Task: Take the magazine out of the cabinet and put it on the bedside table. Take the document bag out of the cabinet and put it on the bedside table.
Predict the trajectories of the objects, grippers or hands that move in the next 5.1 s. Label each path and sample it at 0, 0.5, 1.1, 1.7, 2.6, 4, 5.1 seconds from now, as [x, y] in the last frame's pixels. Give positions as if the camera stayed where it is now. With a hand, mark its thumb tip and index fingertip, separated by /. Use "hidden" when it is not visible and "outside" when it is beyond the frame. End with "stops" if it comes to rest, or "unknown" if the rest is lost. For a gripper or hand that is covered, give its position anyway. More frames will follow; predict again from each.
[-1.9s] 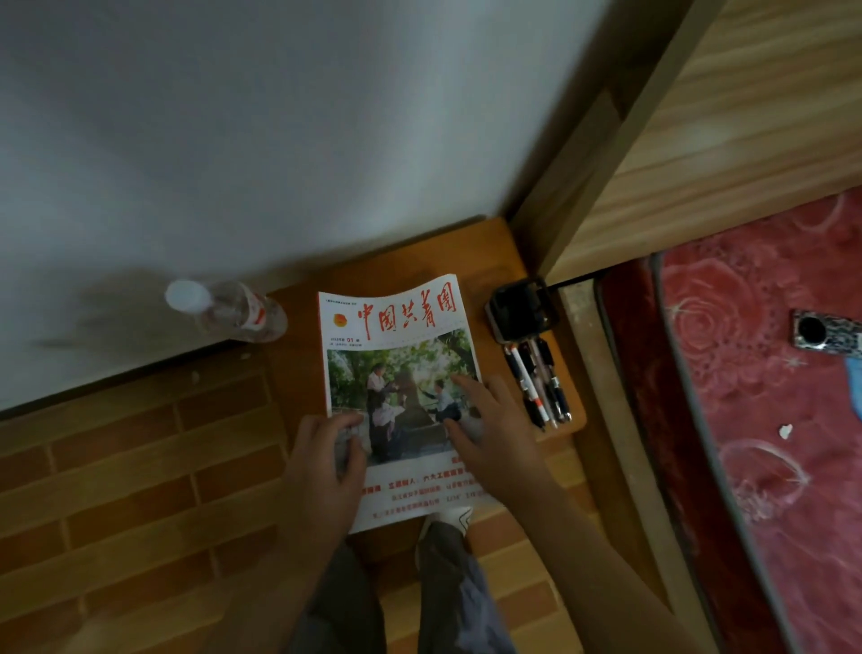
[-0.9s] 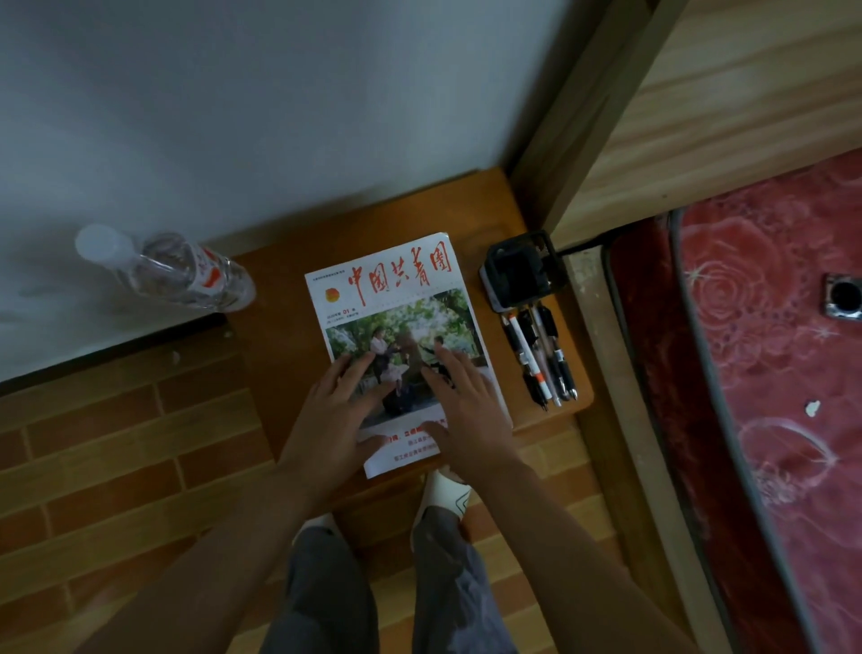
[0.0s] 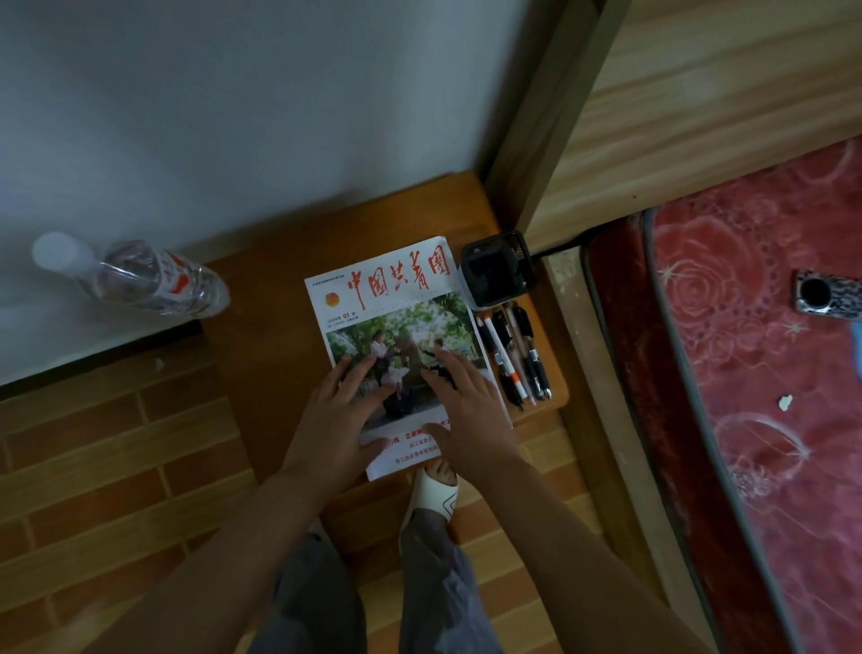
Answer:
left hand: [392, 435]/[393, 379] [375, 440]/[370, 380] outside/[0, 619] unknown
right hand: [424, 422]/[426, 361] [439, 425]/[440, 354] outside/[346, 478] unknown

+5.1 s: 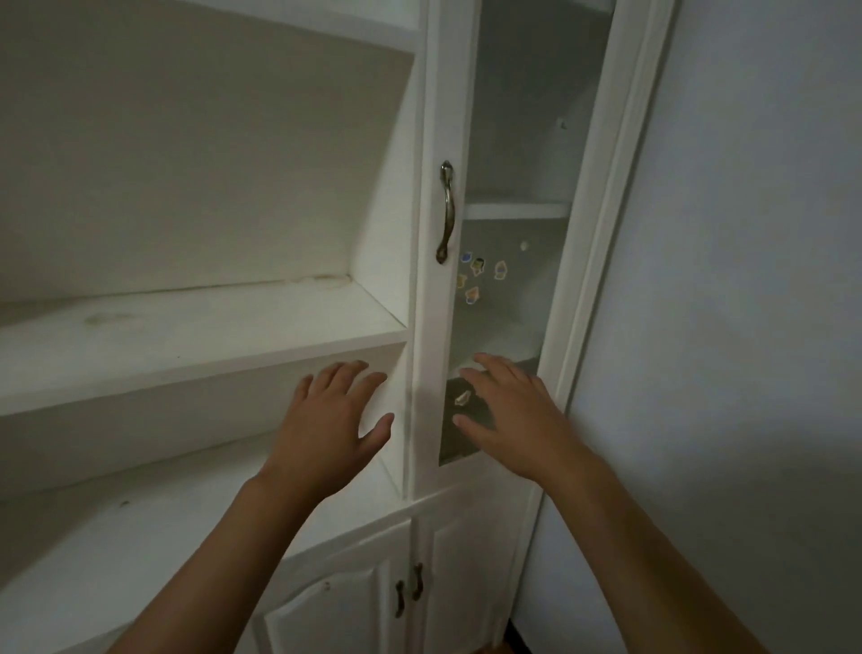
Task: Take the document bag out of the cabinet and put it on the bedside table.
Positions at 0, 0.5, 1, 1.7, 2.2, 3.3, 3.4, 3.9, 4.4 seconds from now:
white-framed glass cabinet door: [519, 202] [519, 202] [531, 169] [526, 190] [535, 197] [645, 202] [660, 207] [706, 193] [716, 184]
left hand: [390, 414]/[382, 376] [402, 318]/[400, 278] [423, 297]/[412, 255] [425, 299]/[413, 254] [441, 309]/[425, 259] [589, 365]/[597, 307] [612, 369]/[624, 312] [702, 373]/[718, 316] [713, 370]/[730, 325]
right hand: [455, 410]/[461, 365] [419, 288]/[425, 244] [437, 256]/[438, 225] [443, 259]/[448, 229] [458, 267]/[465, 234] [616, 320]/[626, 272] [647, 325]/[658, 274] [773, 333]/[794, 286] [823, 365]/[833, 317]

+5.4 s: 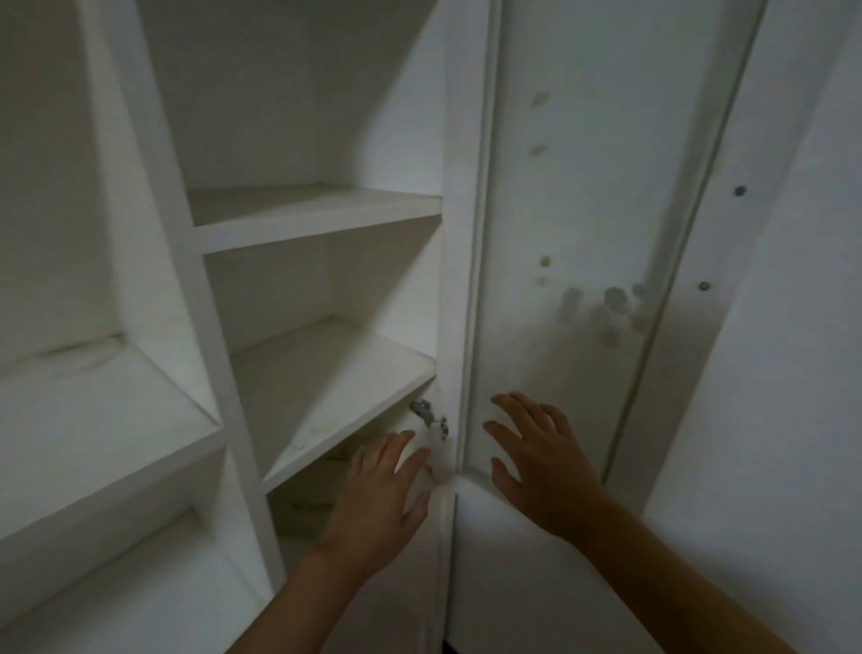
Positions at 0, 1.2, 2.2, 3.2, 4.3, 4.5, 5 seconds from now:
pale yellow document bag: [310, 496] [336, 479] [361, 504] [367, 524] [386, 551] [388, 561] [374, 611]
left hand: [427, 491]/[427, 451] [354, 573]/[330, 548] [374, 558]/[349, 539] [373, 566]/[344, 557] [384, 601]/[356, 576] [386, 613]/[358, 588] outside/[339, 648]
right hand: [495, 460]/[491, 429] [342, 538]/[334, 525] [393, 519]/[383, 498] [400, 527]/[396, 495] [416, 547]/[409, 508] [418, 559]/[409, 516] [402, 603]/[389, 554]

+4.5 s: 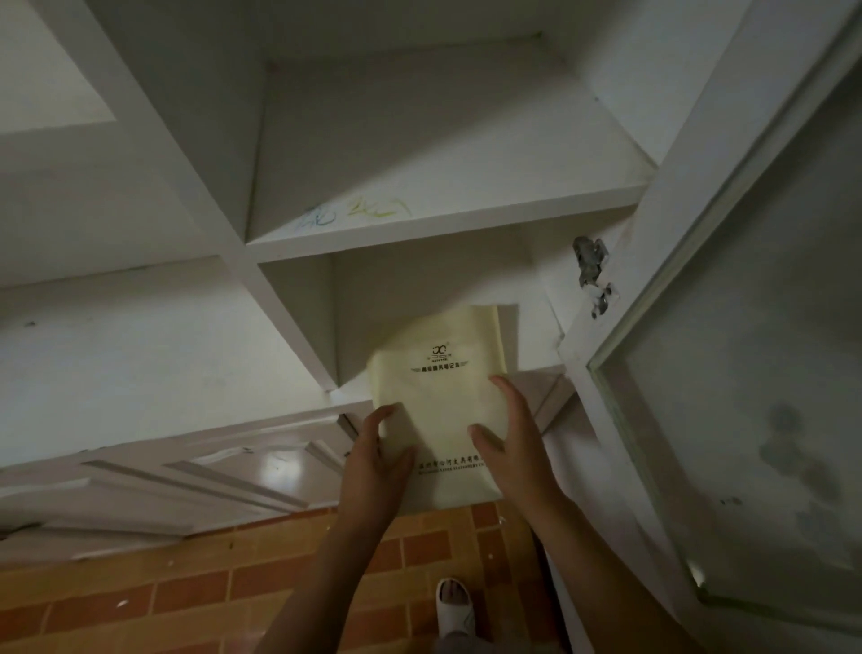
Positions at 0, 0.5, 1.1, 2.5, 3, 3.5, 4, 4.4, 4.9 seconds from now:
pale yellow document bag: [440, 406] [385, 448] outside hidden hidden hidden hidden hidden hidden
left hand: [410, 449]/[395, 409] [354, 494]/[337, 450] outside unknown
right hand: [474, 427]/[492, 378] [421, 459]/[435, 405] outside/[158, 574] unknown

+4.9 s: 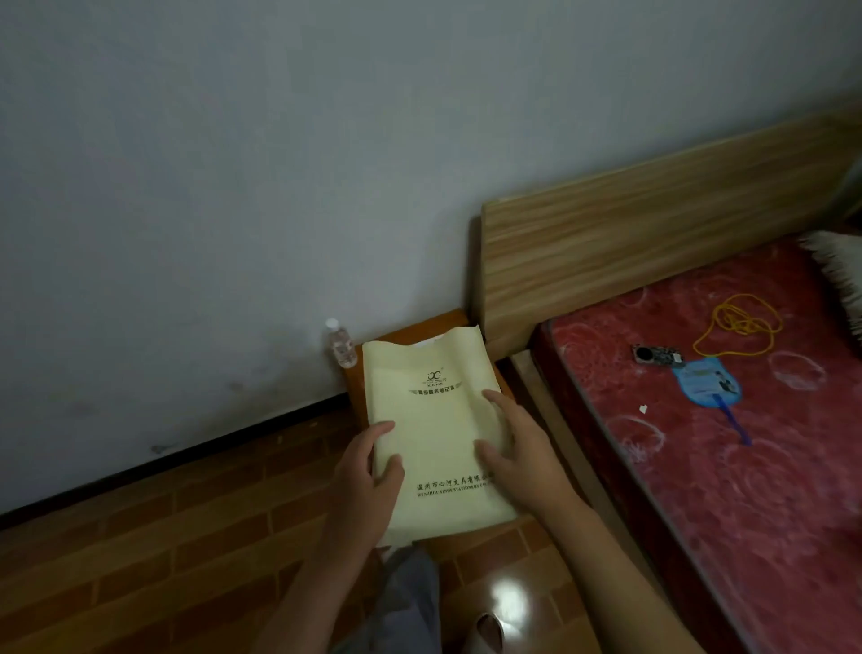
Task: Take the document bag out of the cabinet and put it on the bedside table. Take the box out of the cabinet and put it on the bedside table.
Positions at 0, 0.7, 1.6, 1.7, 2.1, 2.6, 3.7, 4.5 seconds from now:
pale yellow document bag: [434, 434] [396, 357] [430, 375] stops
left hand: [397, 456]/[395, 425] [376, 382]/[373, 363] [418, 405]/[413, 391] [419, 408]/[414, 393] [437, 426]/[428, 404] [439, 428]/[433, 402] [427, 394]/[415, 373] [238, 414]/[215, 400]
right hand: [479, 445]/[485, 393] [428, 365]/[431, 334] [459, 385]/[453, 362] [462, 385]/[456, 363] [458, 409]/[454, 389] [464, 419]/[455, 394] [457, 383]/[452, 358] [320, 397]/[305, 358]

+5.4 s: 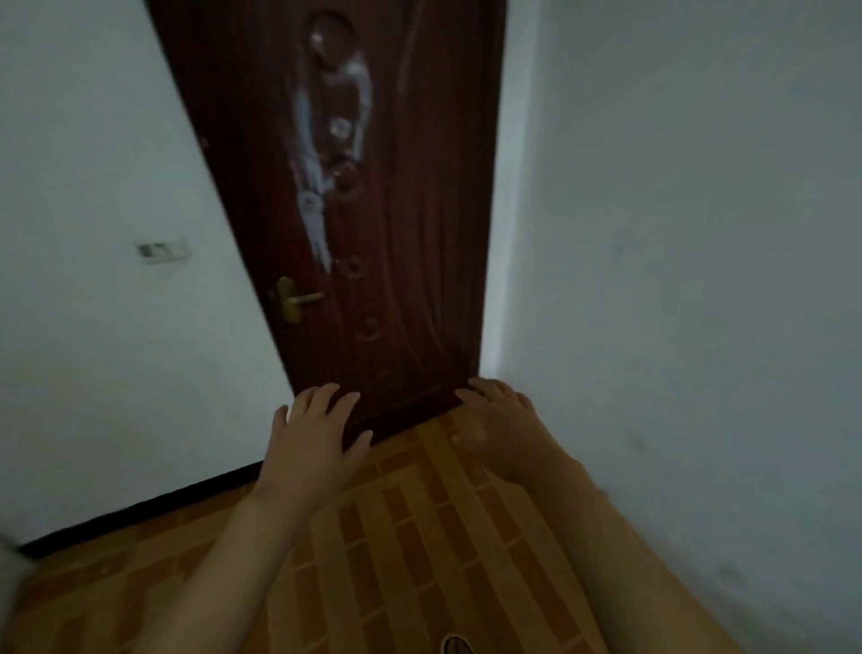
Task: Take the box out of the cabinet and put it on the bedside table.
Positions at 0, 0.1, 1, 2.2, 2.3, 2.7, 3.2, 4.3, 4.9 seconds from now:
left hand: [369, 426]/[354, 393] [327, 417]/[312, 389] [118, 353]/[83, 343] outside outside outside outside unknown
right hand: [453, 431]/[458, 386] [413, 415]/[416, 371] [208, 320]/[197, 296] outside outside outside outside unknown

